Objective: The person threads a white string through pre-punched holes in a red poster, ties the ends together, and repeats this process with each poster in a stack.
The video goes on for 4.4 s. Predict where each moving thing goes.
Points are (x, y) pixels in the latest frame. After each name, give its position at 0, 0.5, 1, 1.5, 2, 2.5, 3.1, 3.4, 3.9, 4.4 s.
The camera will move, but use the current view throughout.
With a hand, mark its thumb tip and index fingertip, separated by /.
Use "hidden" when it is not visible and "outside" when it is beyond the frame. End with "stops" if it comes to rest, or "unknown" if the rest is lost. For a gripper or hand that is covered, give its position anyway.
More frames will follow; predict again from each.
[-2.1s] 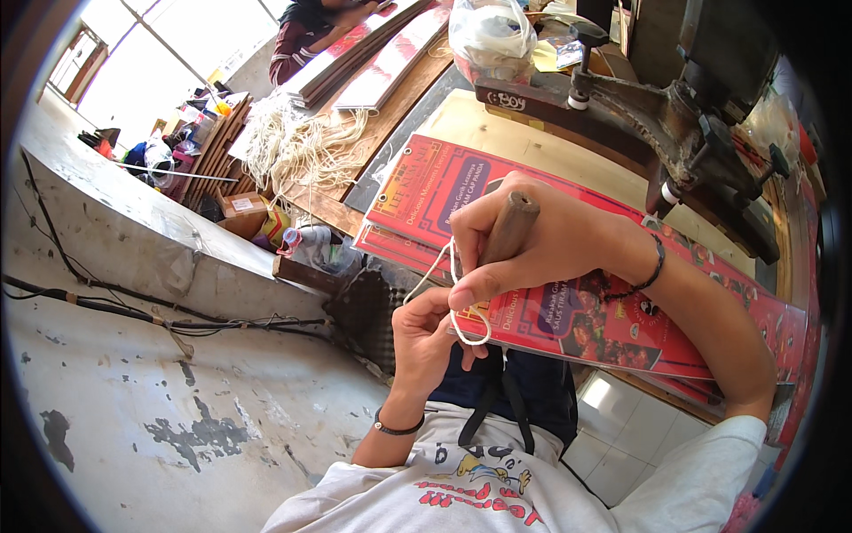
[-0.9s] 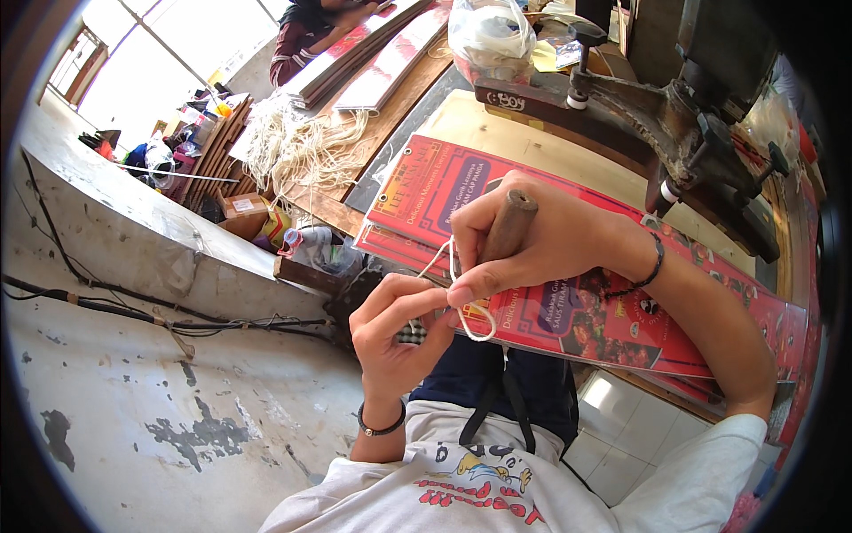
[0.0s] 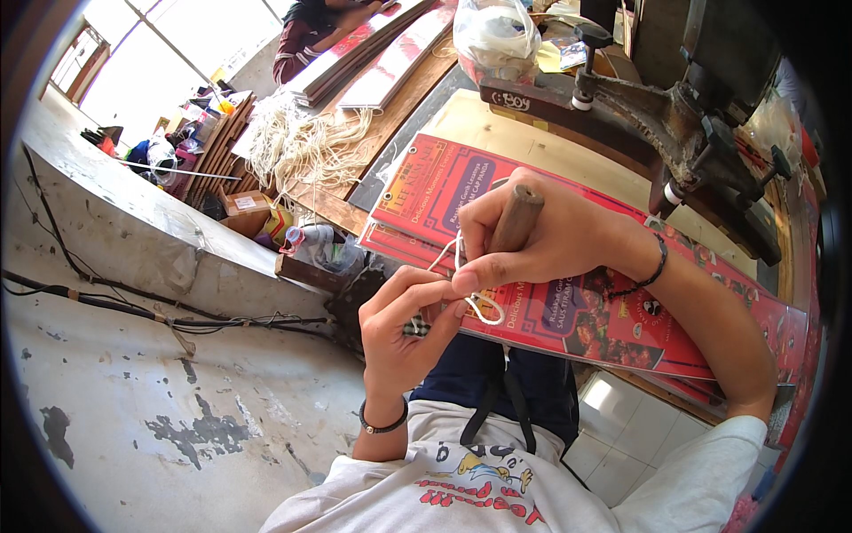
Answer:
white string: (467, 298) (462, 303) (463, 297) (409, 299) (418, 322) (413, 291) (429, 271) (394, 257) (399, 261) (403, 237)
wooden-handled awl: (514, 225) (511, 229) (512, 225) (509, 213) (515, 209) (516, 206) (533, 140) (517, 158) (505, 181) (489, 180)
left hand: (461, 301)/(457, 285) (453, 315)/(457, 297) (472, 306)/(474, 296) (329, 299)/(330, 311) (323, 312)/(330, 318) (328, 266)/(339, 270) (400, 274)/(433, 287) (341, 276)/(366, 274) (337, 262)/(365, 262) (379, 263)/(397, 263)
right hand: (459, 288)/(494, 269) (462, 298)/(487, 273) (461, 291)/(487, 269) (450, 264)/(494, 257) (452, 258)/(498, 256) (456, 249)/(498, 248) (511, 136)/(498, 121) (511, 151)/(483, 132) (508, 175)/(470, 164) (502, 162)/(471, 151)

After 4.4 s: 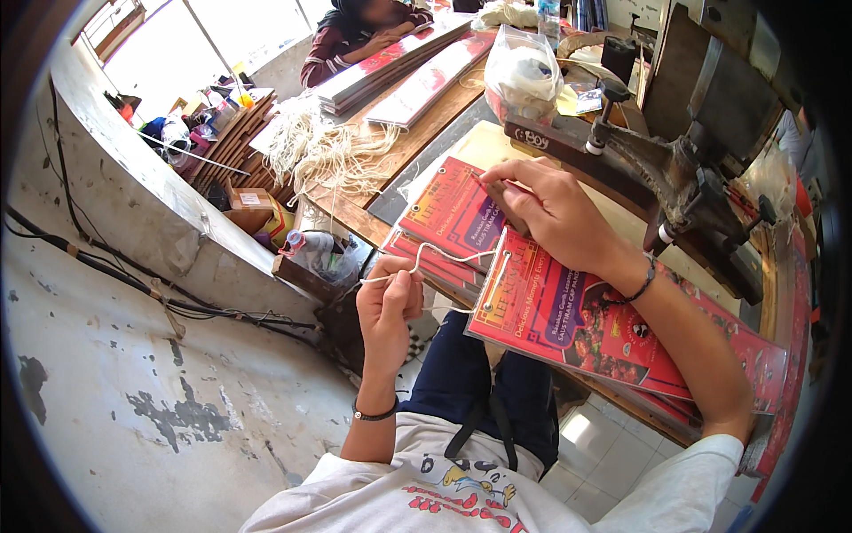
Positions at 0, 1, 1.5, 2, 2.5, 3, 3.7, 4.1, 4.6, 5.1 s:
white string: (423, 248) (447, 264) (454, 245) (443, 247) (451, 256) (454, 247) (450, 246) (451, 245) (471, 227) (469, 231)
wooden-handled awl: (507, 207) (514, 234) (518, 251) hidden hidden hidden hidden hidden hidden hidden
left hand: (398, 269)/(414, 272) (452, 265)/(454, 257) (417, 289)/(424, 258) (418, 265)/(410, 245) (436, 255)/(429, 236) (452, 255)/(446, 240) (454, 269)/(457, 255) (455, 270)/(458, 257) (471, 266)/(475, 239) (458, 249)/(462, 232)
right hand: (521, 192)/(495, 179) (478, 270)/(473, 249) (480, 253)/(486, 242) (477, 251)/(479, 236) (471, 272)/(474, 255) (474, 271)/(470, 248) (476, 273)/(452, 259) (478, 270)/(468, 257) (492, 215)/(501, 204) (485, 222)/(492, 208)

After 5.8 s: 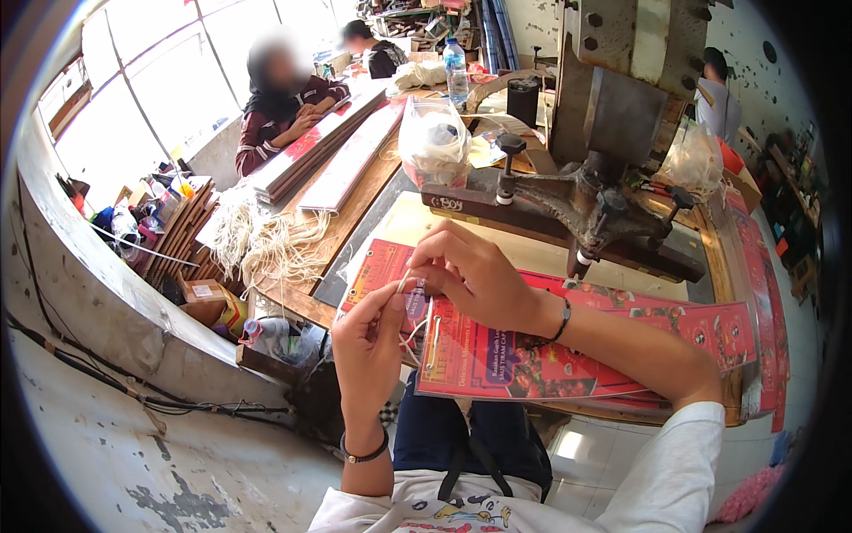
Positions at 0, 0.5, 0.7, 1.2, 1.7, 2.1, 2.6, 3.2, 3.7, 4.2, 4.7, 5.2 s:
white string: (403, 286) (406, 294) (393, 293) (394, 299) (410, 300) (414, 293) (415, 291) (412, 288) (393, 304) (383, 292) (374, 299) (383, 294)
left hand: (401, 295)/(404, 280) (406, 320)/(402, 304) (399, 314)/(391, 300) (391, 315)/(383, 299) (420, 320)/(400, 299) (408, 302)/(403, 277) (411, 294)/(417, 281) (410, 308)/(408, 290) (392, 299)/(384, 298) (377, 293)/(376, 288) (373, 303)/(376, 293) (374, 298)/(372, 286)
right hand: (420, 274)/(420, 262) (415, 277)/(417, 266) (409, 283)/(409, 268) (409, 280)/(412, 268) (416, 291)/(416, 280) (420, 282)/(420, 270) (427, 269)/(427, 260) (421, 274)/(423, 262) (406, 304)/(409, 290) (401, 293)/(406, 279) (399, 292)/(405, 276) (398, 287)/(405, 274)

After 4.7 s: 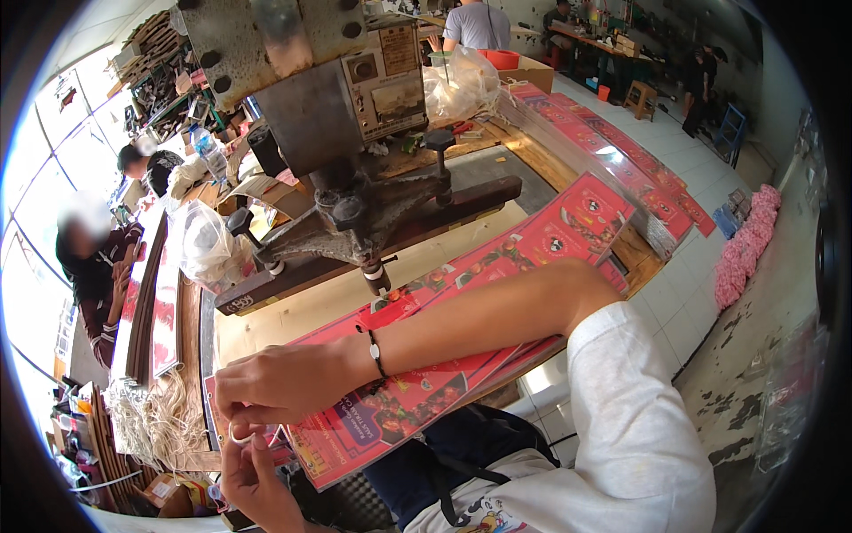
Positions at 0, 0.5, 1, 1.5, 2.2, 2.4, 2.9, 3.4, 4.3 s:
white string: (237, 436) (239, 428) (249, 442) (244, 417) (260, 428) (253, 430) (250, 428) (251, 431) (256, 432)
left hand: (243, 436)/(242, 423) (239, 433)/(235, 420) (240, 437)/(221, 423) (255, 429)/(245, 422) (261, 428)/(249, 423) (253, 428)/(247, 426) (246, 426)/(246, 419) (250, 431)/(250, 423) (251, 430)/(254, 422)
right hand: (243, 422)/(236, 406) (238, 419)/(234, 406) (249, 435)/(241, 418) (244, 400)/(238, 386) (262, 421)/(252, 411) (266, 422)/(255, 413) (267, 425)/(248, 421) (268, 423)/(245, 431) (268, 429)/(249, 425)

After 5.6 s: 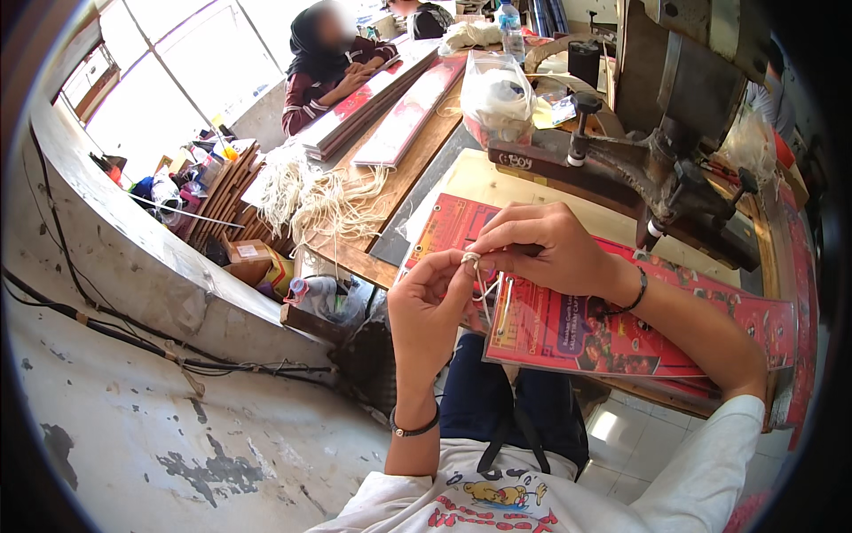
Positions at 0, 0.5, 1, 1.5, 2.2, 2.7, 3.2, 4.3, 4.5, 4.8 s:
white string: (474, 264) (485, 266) (488, 268) (487, 276) (485, 279) (478, 273) (469, 273) stops
left hand: (468, 265)/(468, 257) (476, 270)/(467, 261) (483, 281)/(483, 265) (474, 285)/(463, 266) (471, 269)/(470, 262) (467, 259)/(464, 258) (445, 251)/(442, 249) (455, 265)/(456, 252) (465, 265)/(458, 250) (471, 267)/(462, 258)
right hand: (487, 264)/(475, 249) (490, 269)/(495, 254) (492, 267)/(489, 254) (498, 269)/(496, 261) (495, 273)/(496, 265) (487, 278)/(485, 258) (482, 289)/(482, 274) (487, 266)/(479, 253) stops

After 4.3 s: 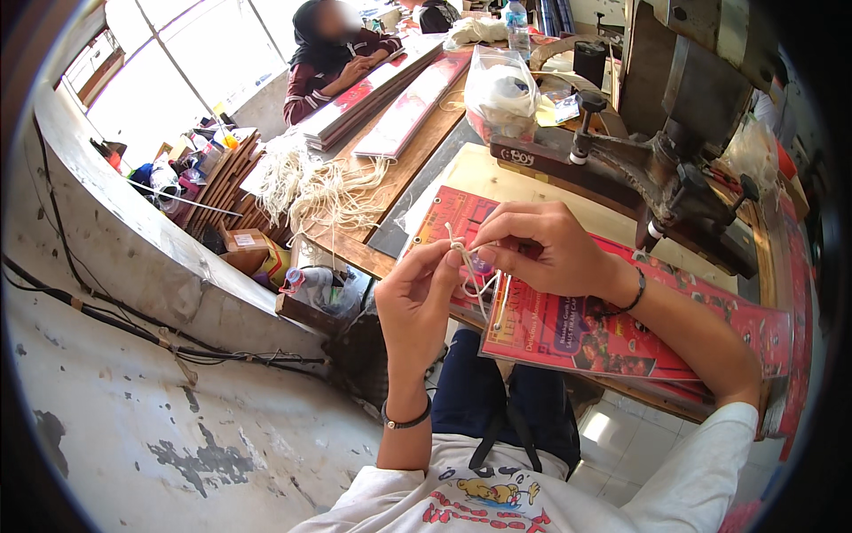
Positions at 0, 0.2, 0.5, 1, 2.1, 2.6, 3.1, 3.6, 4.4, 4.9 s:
white string: (466, 259) (471, 261) (470, 261) (471, 255) (475, 251) (479, 270) (478, 276) (475, 267) (465, 266) (473, 282)
right hand: (487, 258)/(479, 245) (487, 254)/(479, 241) (486, 257)/(479, 240) (488, 256)/(481, 238) (487, 261)/(491, 244) (485, 262)/(490, 242) (484, 265)/(485, 246) (480, 274)/(476, 235) (485, 267)/(468, 248) (484, 257)/(467, 240)

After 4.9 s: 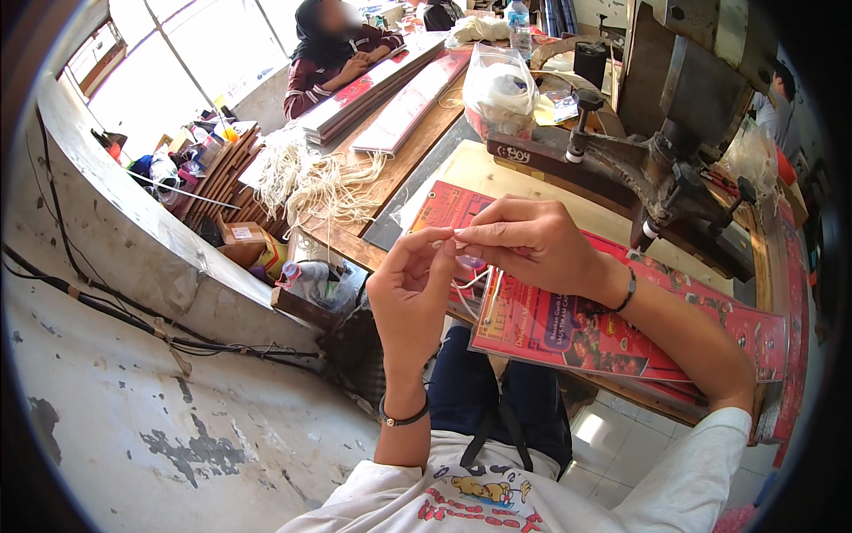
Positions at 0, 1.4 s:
right hand: (476, 253)/(459, 235) (483, 235)/(469, 224)

